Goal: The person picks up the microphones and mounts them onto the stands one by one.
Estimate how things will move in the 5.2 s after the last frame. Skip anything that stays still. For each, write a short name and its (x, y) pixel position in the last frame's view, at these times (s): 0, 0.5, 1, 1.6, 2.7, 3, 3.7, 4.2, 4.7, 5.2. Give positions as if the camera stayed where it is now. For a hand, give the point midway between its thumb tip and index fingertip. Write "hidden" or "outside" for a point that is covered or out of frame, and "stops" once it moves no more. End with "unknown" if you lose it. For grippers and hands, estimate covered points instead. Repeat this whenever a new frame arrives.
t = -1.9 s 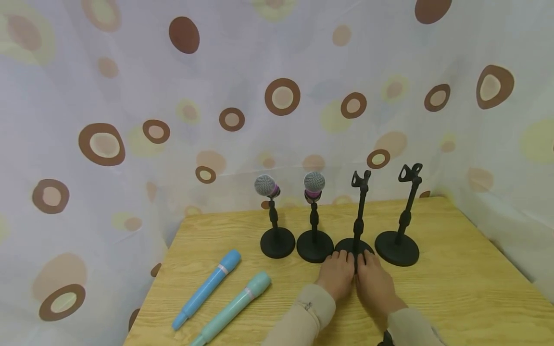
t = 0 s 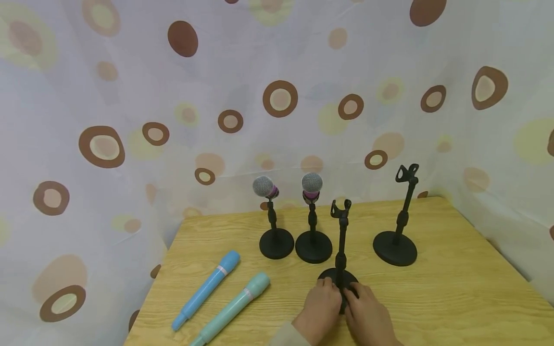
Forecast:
black microphone stand: (341, 260) (332, 266) (324, 269) (318, 272) stops
mint green microphone: (233, 309) (233, 309) (233, 309) (233, 309) (233, 307) (235, 307) (251, 293) (262, 264) (277, 245) (286, 222)
left hand: (339, 288) (331, 294) (323, 299) (319, 303) (256, 284) (255, 292) (266, 282) (272, 254) (285, 234) (295, 218)
right hand: (349, 293) (338, 298) (330, 304) (324, 300) stops

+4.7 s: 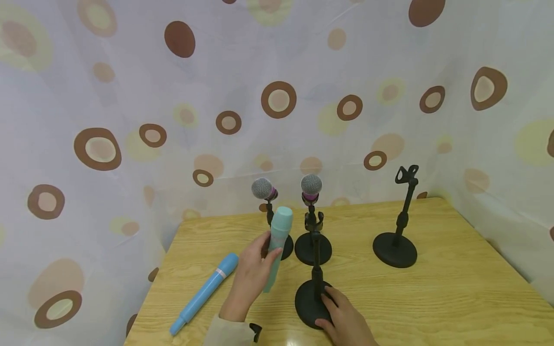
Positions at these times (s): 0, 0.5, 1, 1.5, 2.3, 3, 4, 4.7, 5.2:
mint green microphone: (276, 247) (285, 225) (296, 203) (307, 195) (315, 206) (312, 206) (310, 206) (312, 212) (312, 211)
left hand: (284, 236) (294, 220) (303, 202) (314, 197) (317, 211) (321, 214) (321, 218) (323, 222) (315, 230)
right hand: (323, 304) (323, 304) (323, 304) (323, 305) (322, 304) (323, 304) (316, 266) stops

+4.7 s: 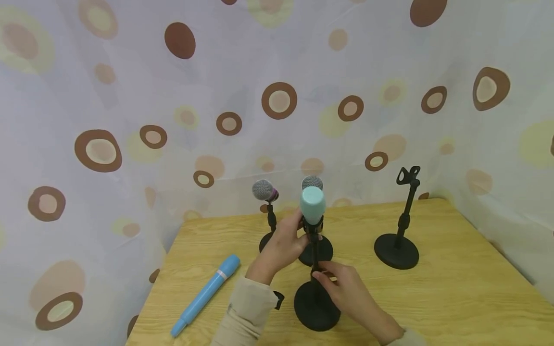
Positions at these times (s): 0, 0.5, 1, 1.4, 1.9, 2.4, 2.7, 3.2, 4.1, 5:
mint green microphone: (313, 213) (313, 212) (313, 213) (314, 216) (314, 217) (314, 216) (314, 216) (311, 220) (312, 229) (313, 234)
left hand: (324, 223) (316, 232) (327, 263) (330, 270) (332, 274) (330, 275) (330, 275) (328, 273) stops
right hand: (316, 267) (316, 267) (319, 274) (320, 295) stops

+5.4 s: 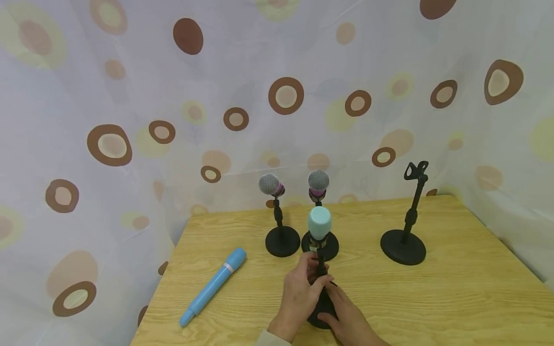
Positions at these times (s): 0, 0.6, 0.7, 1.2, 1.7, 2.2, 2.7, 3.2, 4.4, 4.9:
left hand: (333, 263) (332, 262) (333, 263) (333, 264) (333, 265) (332, 266) (334, 265) (334, 268) (327, 293) (323, 301)

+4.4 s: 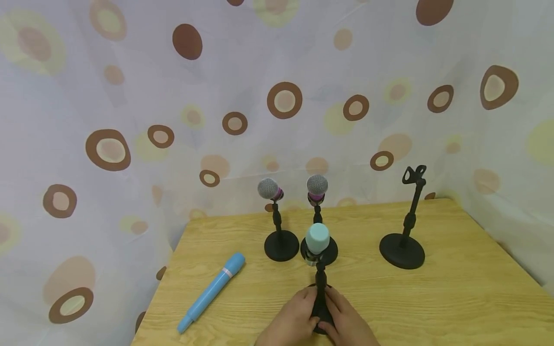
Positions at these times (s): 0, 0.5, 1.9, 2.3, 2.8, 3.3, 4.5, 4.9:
black microphone stand: (321, 278) (321, 278) (349, 259) (354, 252) (359, 242) (362, 234) (362, 222) (362, 222)
mint green microphone: (316, 245) (316, 244) (347, 225) (352, 219) (357, 211) (360, 202) (360, 191) (360, 192)
left hand: (326, 297) (323, 305) (345, 281) (349, 275) (354, 266) (357, 257) (360, 250) (384, 262)
right hand: (323, 301) (325, 303) (350, 282) (355, 276) (362, 268) (365, 259) (370, 252) (396, 254)

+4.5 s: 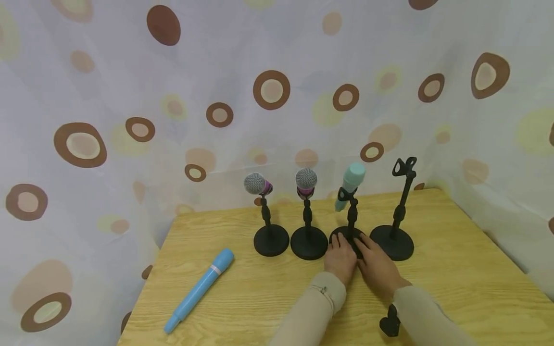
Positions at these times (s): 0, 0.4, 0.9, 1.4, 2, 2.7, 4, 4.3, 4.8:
black microphone stand: (399, 213) (399, 213) (402, 210) (403, 220) (402, 232) (394, 247) (364, 264) (356, 268) (342, 270)
left hand: (351, 244) (374, 255) (390, 256) (393, 256) (388, 265) (379, 279) (353, 292) (347, 296) (333, 300)
right hand: (360, 246) (386, 247) (402, 246) (400, 255) (398, 266) (390, 281) (364, 298) (359, 301) (347, 305)

